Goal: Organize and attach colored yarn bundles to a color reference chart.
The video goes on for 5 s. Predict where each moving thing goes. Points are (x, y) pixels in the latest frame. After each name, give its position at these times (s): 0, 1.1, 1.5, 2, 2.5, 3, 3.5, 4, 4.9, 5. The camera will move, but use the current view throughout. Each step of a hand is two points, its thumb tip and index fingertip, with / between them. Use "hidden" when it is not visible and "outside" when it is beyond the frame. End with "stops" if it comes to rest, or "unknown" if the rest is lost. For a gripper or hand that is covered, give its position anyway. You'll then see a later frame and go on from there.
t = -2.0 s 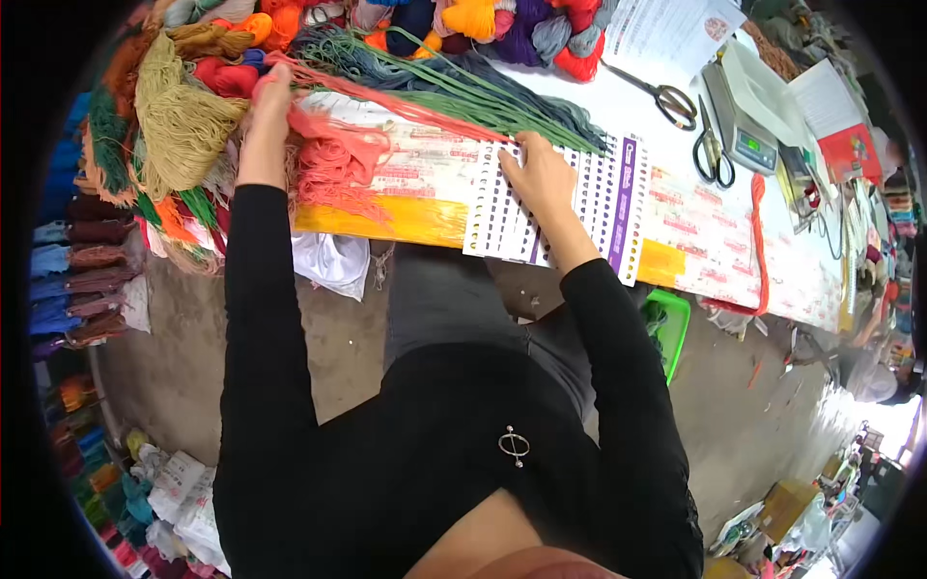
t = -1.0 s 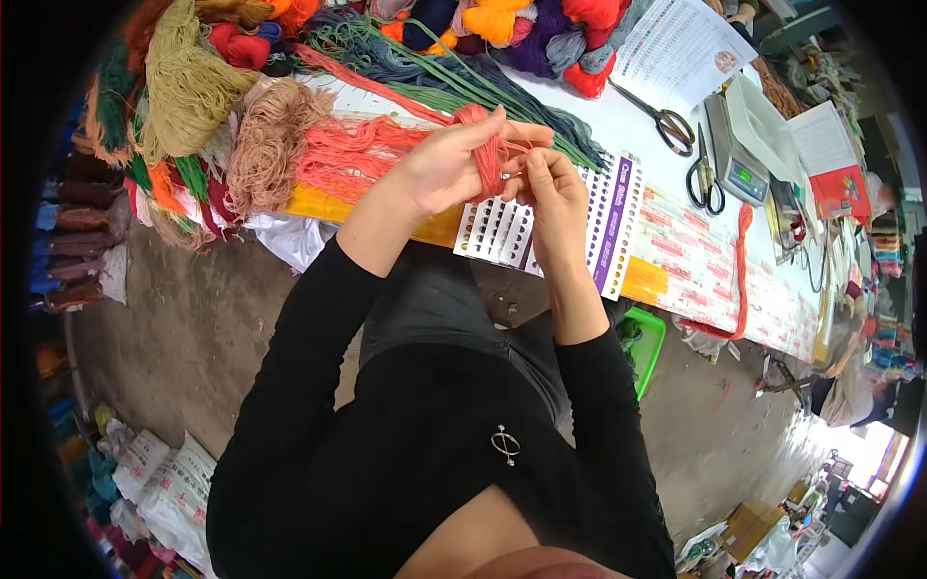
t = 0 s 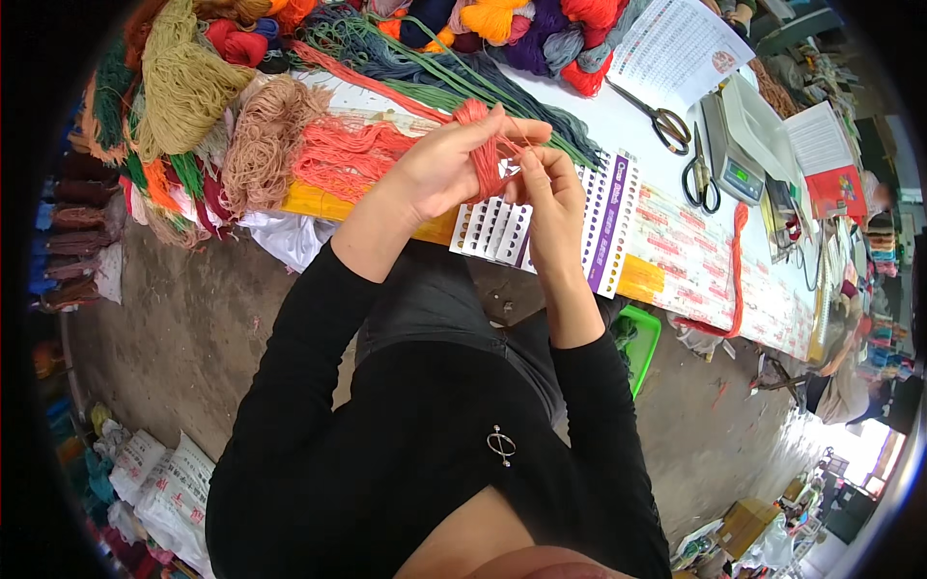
coral yarn bundle: (391, 148) (281, 145) (270, 136) (385, 140) (389, 135) (396, 134) (340, 126) (390, 140) stops
thin coral yarn length: hidden (669, 219) (703, 257) (643, 220) (645, 221) (623, 218) (419, 94) hidden hidden hidden
left hand: (499, 108)/(545, 138) (159, 72)/(167, 93) (182, 20)/(195, 18) (510, 135)/(517, 157) (528, 152)/(527, 157) (528, 149)/(543, 150) (315, 38)/(321, 39) (513, 117)/(550, 135) (516, 117)/(555, 137) (508, 113)/(547, 134)
right hand: (527, 157)/(519, 160) (794, 262)/(790, 250) (810, 238)/(808, 227) (539, 152)/(534, 160) (536, 148)/(535, 155) (546, 154)/(547, 158) (517, 159)/(536, 148) (522, 149)/(515, 152) (540, 152)/(527, 156) (544, 152)/(530, 158)

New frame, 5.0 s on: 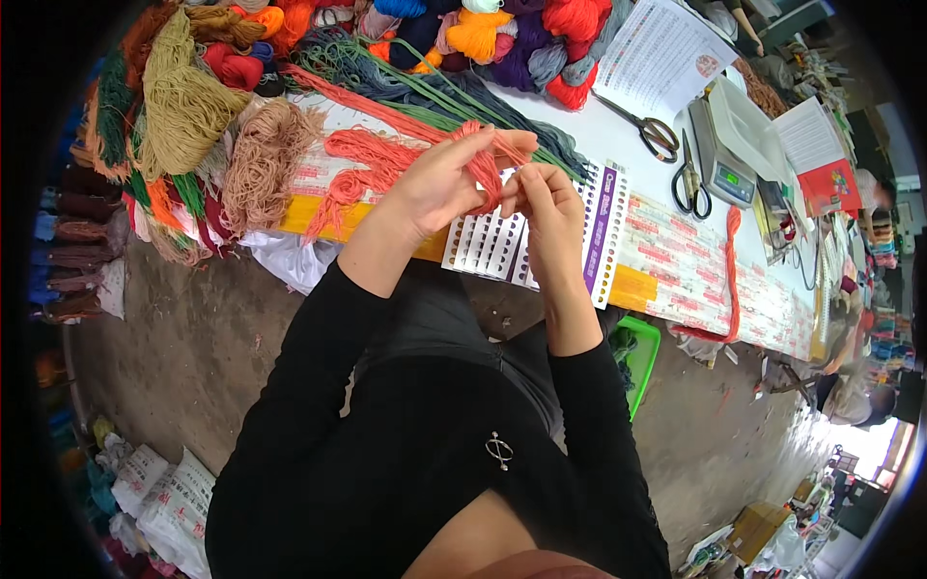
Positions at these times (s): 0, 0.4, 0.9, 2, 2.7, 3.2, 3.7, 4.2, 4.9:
coral yarn bundle: (384, 159) (392, 170) (276, 160) (373, 169) (411, 168) (367, 161) (383, 164) (387, 162) (355, 168)
thin coral yarn length: hidden (621, 181) (727, 297) (639, 239) (487, 134) hidden hidden hidden hidden
left hand: (492, 132)/(530, 150) (309, 77)/(323, 101) (140, 55)/(165, 37) (514, 149)/(514, 159) (429, 91)/(436, 96) (486, 143)/(507, 153) (495, 133)/(540, 157) (480, 121)/(519, 138) (206, 88)/(223, 95)
right hand: (528, 167)/(515, 174) (735, 219)/(728, 205) (834, 293)/(833, 286) (535, 171)/(541, 179) (520, 182)/(538, 172) (515, 180)/(517, 174) (534, 177)/(522, 184) (541, 186)/(531, 196) (775, 257)/(773, 244)

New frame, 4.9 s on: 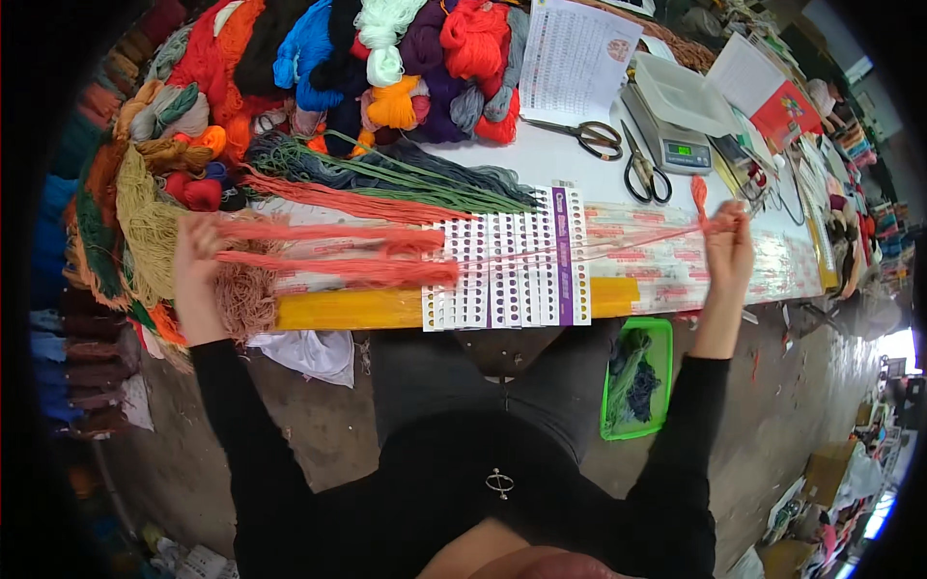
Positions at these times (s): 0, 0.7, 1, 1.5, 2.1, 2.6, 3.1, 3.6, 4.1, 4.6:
coral yarn bundle: (326, 258) (333, 242) (357, 245) (361, 240) (358, 238) (336, 236) (363, 246) stops
thin coral yarn length: (608, 246) (658, 240) (624, 244) (615, 245) (597, 242) (379, 188) hidden hidden hidden hidden
left hand: (174, 216)/(191, 220) (414, 184)/(444, 192) (476, 209)/(488, 227) (492, 214)/(498, 220) (491, 217)/(504, 216) (266, 162)/(273, 160) (455, 200)/(496, 207) (430, 188)/(479, 193) (421, 186)/(465, 186) (422, 187)/(465, 192)
right hand: (744, 213)/(737, 201) (566, 211)/(565, 201) (505, 217)/(505, 224) (504, 209)/(503, 217) (509, 214)/(510, 216) (482, 226)/(498, 212) (459, 230)/(459, 233) (495, 221)/(485, 229) (498, 224)/(491, 238) (480, 235)/(474, 250)

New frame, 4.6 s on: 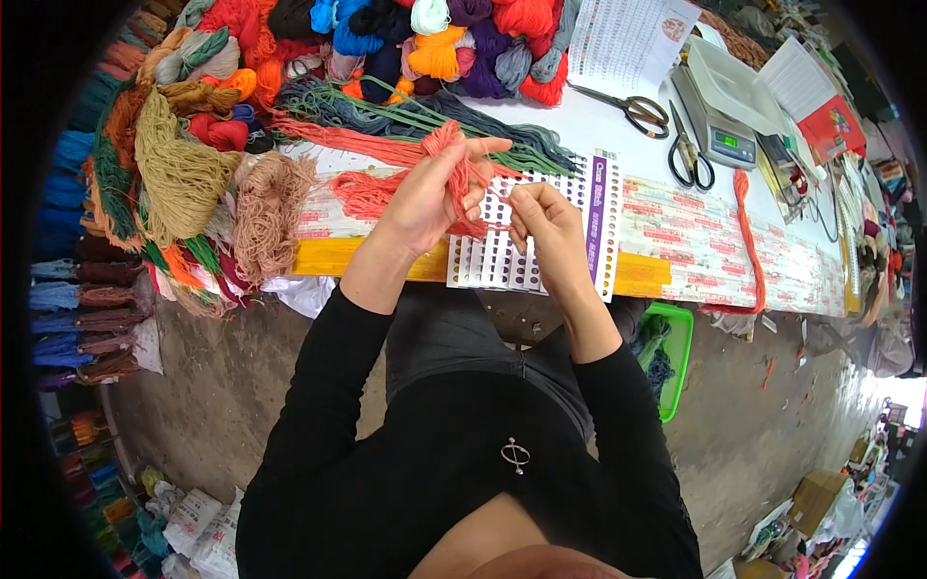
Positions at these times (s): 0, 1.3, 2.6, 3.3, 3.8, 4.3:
thin coral yarn length: hidden (628, 166) (663, 225) (643, 225) (441, 134) hidden
left hand: (460, 136)/(504, 147) (285, 139)/(284, 175) (537, 177)/(541, 182) (521, 146)/(537, 140) (332, 102)/(340, 99) (518, 162)/(553, 176)
right hand: (517, 192)/(509, 208) (744, 199)/(733, 184) (550, 176)/(551, 182) (555, 180)/(559, 183) (533, 189)/(550, 177) (518, 196)/(516, 196)

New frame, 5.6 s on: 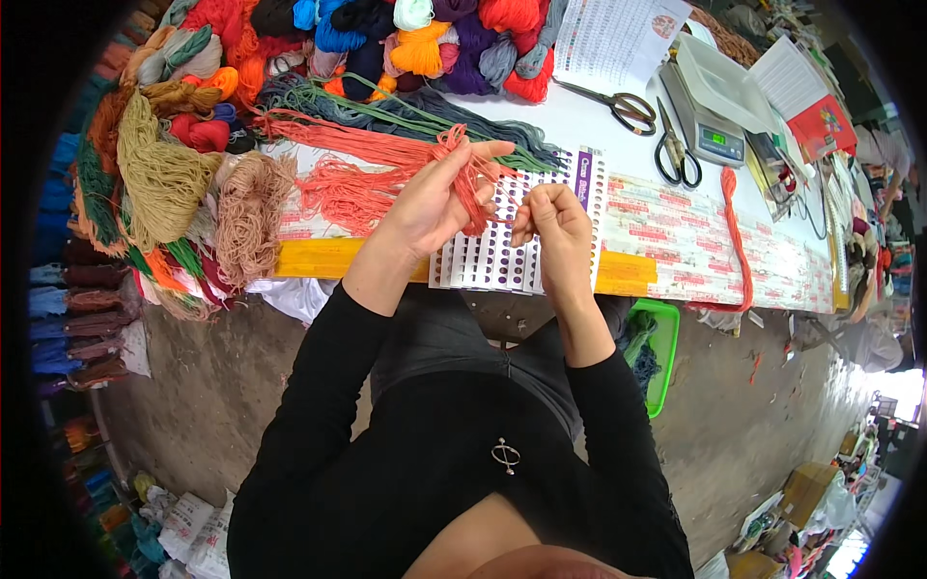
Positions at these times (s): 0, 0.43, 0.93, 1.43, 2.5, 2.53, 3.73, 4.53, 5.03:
coral yarn bundle: (374, 188) (372, 189) (362, 211) (280, 207) (384, 188) (384, 189) (359, 189) (385, 191) (384, 191)
thin coral yarn length: hidden hidden (635, 210) (713, 253) (654, 228) (654, 228) hidden hidden hidden
left hand: (465, 143)/(508, 149) (456, 134)/(502, 145) (239, 151)/(235, 176) (151, 112)/(177, 79) (540, 176)/(539, 186) (538, 176)/(536, 188) (465, 148)/(494, 154) (482, 138)/(528, 149) (478, 136)/(526, 150)
right hand: (540, 191)/(528, 202) (527, 197)/(519, 206) (773, 229)/(768, 211) (806, 208)/(804, 198) (549, 176)/(549, 183) (549, 176)/(550, 184) (533, 188)/(532, 185) (560, 193)/(546, 203) (558, 195)/(545, 205)

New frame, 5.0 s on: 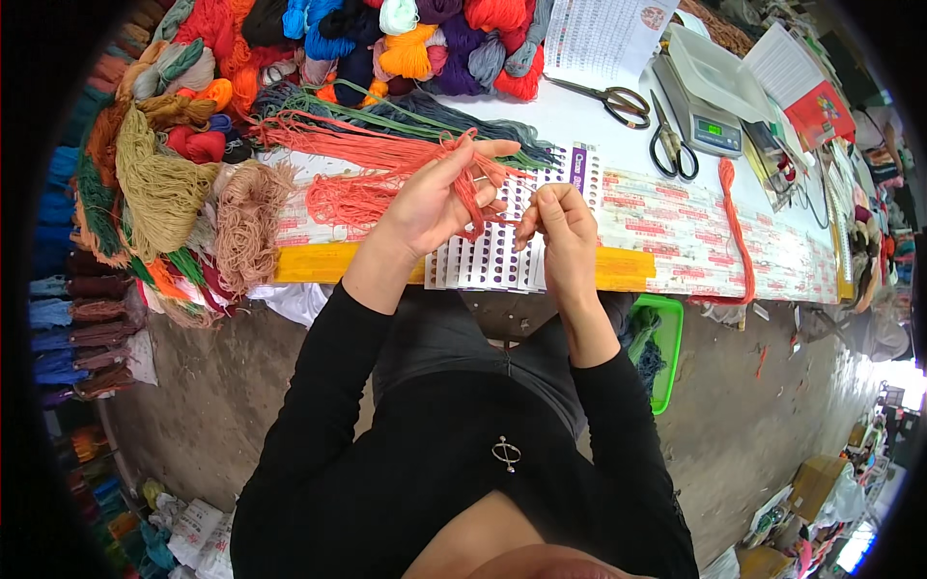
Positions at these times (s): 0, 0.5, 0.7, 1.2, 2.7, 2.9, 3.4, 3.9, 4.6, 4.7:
coral yarn bundle: (374, 195) (375, 194) (375, 194) (364, 199) (383, 186) (383, 186) (382, 186) (355, 180) (381, 197) (382, 198)
thin coral yarn length: hidden hidden hidden (501, 214) (659, 228) (662, 230) (644, 225) (419, 136) hidden hidden
left hand: (465, 137)/(514, 148) (467, 137)/(511, 155) (464, 137)/(510, 152) (439, 137)/(478, 181) (545, 171)/(548, 175) (546, 172)/(547, 179) (543, 165)/(553, 169) (303, 96)/(312, 92) (506, 153)/(549, 175) (501, 147)/(548, 171)

